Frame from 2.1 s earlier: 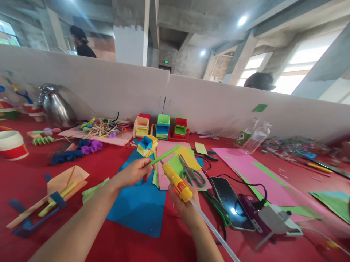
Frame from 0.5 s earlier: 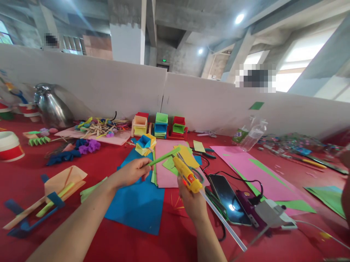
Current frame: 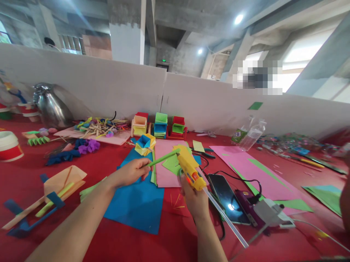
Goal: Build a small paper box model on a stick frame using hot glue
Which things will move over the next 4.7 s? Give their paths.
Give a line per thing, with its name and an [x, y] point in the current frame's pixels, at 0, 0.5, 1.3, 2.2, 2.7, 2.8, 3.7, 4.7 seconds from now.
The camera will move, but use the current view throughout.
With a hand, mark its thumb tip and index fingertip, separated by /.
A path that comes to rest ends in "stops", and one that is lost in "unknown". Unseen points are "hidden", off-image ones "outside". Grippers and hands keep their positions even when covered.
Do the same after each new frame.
rolled green paper tube: [160, 159] [159, 156] [158, 149] [167, 157] [168, 160] [168, 160] [165, 164] [164, 164]
yellow hot glue gun: [190, 170] [195, 171] [182, 196] stops
left hand: [152, 167]/[147, 174] [152, 165]/[148, 170] [151, 160]/[152, 164] [161, 168]/[160, 173] [159, 170]/[160, 175] [159, 170]/[160, 175] [157, 172]/[156, 176] [155, 173]/[153, 177]
right hand: [183, 175]/[183, 185] [187, 174]/[186, 180] [178, 167]/[173, 161] [165, 159]/[167, 161] [166, 159]/[166, 160] [167, 159]/[166, 160] [169, 159]/[170, 158] [176, 155]/[174, 156]

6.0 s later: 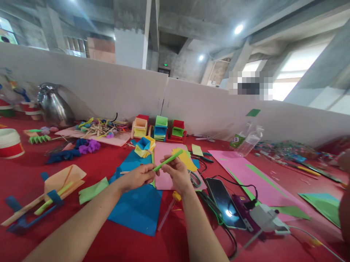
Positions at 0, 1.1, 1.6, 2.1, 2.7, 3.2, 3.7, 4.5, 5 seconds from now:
rolled green paper tube: [165, 163] [165, 164] [157, 174] [155, 178] [160, 176] [160, 177] [155, 160] [156, 159] [159, 160]
yellow hot glue gun: [178, 197] [178, 197] [178, 197] [178, 197] [178, 197] [178, 197] [184, 189] [184, 156] [185, 157]
left hand: [159, 172]/[157, 177] [160, 172]/[160, 177] [160, 178]/[158, 182] [162, 171]/[163, 178] [161, 182]/[161, 181] [162, 182]/[162, 180] [158, 167]/[156, 166] [158, 167]/[159, 160] [161, 170]/[161, 161]
right hand: [163, 166]/[166, 157] [164, 163]/[165, 157] [175, 158]/[174, 157] [169, 161]/[168, 157] [179, 156]/[178, 155] [174, 157]/[174, 153] [191, 205]/[189, 192] [177, 159]/[174, 160] [176, 161]/[173, 167]

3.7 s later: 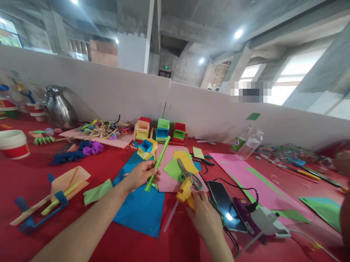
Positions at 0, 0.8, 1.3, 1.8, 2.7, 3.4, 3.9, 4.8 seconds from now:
rolled green paper tube: [158, 163] [159, 162] [162, 163] [164, 166] [163, 163] [159, 158] [156, 153] [152, 149]
yellow hot glue gun: [186, 191] [188, 160] [188, 160] [194, 161] [190, 162] [181, 164] [175, 166] [167, 169]
left hand: [161, 169]/[159, 168] [161, 169]/[161, 162] [164, 172]/[164, 164] [165, 175]/[165, 166] [164, 172]/[165, 163] [160, 167]/[161, 158] [157, 163]/[157, 155] [153, 159]/[154, 148]
right hand: [193, 207]/[191, 195] [180, 162]/[177, 163] [178, 164]/[176, 170] [183, 163]/[181, 170] [180, 165]/[180, 176] [173, 169]/[175, 180] [168, 172]/[169, 179] [163, 176]/[164, 181]

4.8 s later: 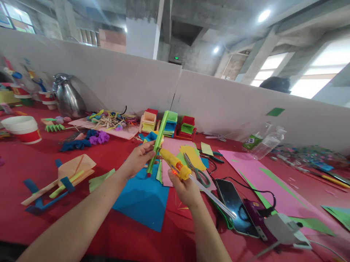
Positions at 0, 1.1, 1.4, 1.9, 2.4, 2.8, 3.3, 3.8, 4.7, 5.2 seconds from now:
rolled green paper tube: [158, 141] [149, 135] [146, 133] [142, 131] [149, 136] [165, 150] [173, 161] [174, 164] [161, 176] [161, 177]
yellow hot glue gun: [175, 164] [167, 168] [164, 170] [162, 172] [188, 178] [194, 179] stops
left hand: [159, 152]/[160, 141] [152, 145]/[152, 134] [150, 143]/[149, 133] [146, 141]/[145, 130] [152, 145]/[152, 135] [167, 159]/[166, 149] [171, 170]/[171, 165] [168, 167]/[169, 163] [158, 151]/[156, 153] [159, 154]/[157, 157]
right hand: [170, 171]/[170, 176] [163, 175]/[164, 181] [162, 177]/[168, 185] [162, 179]/[167, 185] [192, 187]/[194, 178] [180, 148]/[174, 147] [180, 152]/[175, 150] [179, 154]/[176, 154] [155, 165]/[157, 168] [156, 166]/[155, 172]

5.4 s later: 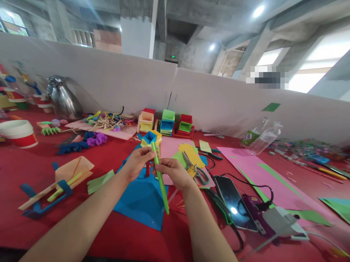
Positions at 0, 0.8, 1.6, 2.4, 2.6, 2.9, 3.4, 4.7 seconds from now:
rolled green paper tube: [160, 177] [161, 165] [164, 160] [153, 149] [146, 144] [147, 144] [145, 145] [137, 148]
left hand: [158, 153]/[157, 156] [147, 141]/[154, 142] [157, 150]/[159, 147] [154, 147]/[155, 145] [139, 137]/[140, 135] [142, 139]/[143, 134] [154, 148]/[154, 144] [157, 151]/[158, 146]
right hand: [156, 166]/[154, 171] [155, 161]/[159, 154] [159, 156]/[165, 145] [156, 159]/[164, 143] [168, 150]/[162, 152] [164, 155]/[166, 152] [164, 155]/[166, 153] [164, 156]/[168, 147]

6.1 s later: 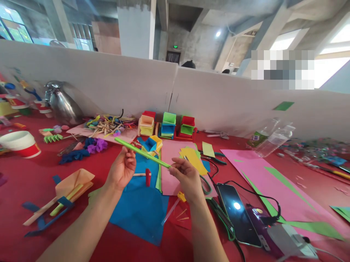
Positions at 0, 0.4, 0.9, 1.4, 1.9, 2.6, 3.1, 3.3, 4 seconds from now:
rolled green paper tube: [144, 154] [146, 154] [145, 158] [144, 157] [176, 163] [181, 163] [185, 171] [184, 169] [180, 177]
left hand: [126, 148]/[127, 147] [152, 164]/[156, 159] [153, 163]/[155, 163] [155, 164]/[157, 170] [169, 181]/[165, 192] [171, 181]/[170, 189] [172, 185]/[172, 192] [171, 185]/[170, 196] [171, 185]/[168, 193]
right hand: [171, 167]/[174, 160] [173, 170]/[177, 162] [159, 182]/[161, 174] [167, 175]/[163, 178] [169, 174]/[167, 179] [171, 174]/[172, 183] [182, 169]/[178, 171] [181, 172]/[180, 169] [186, 169]/[184, 171]

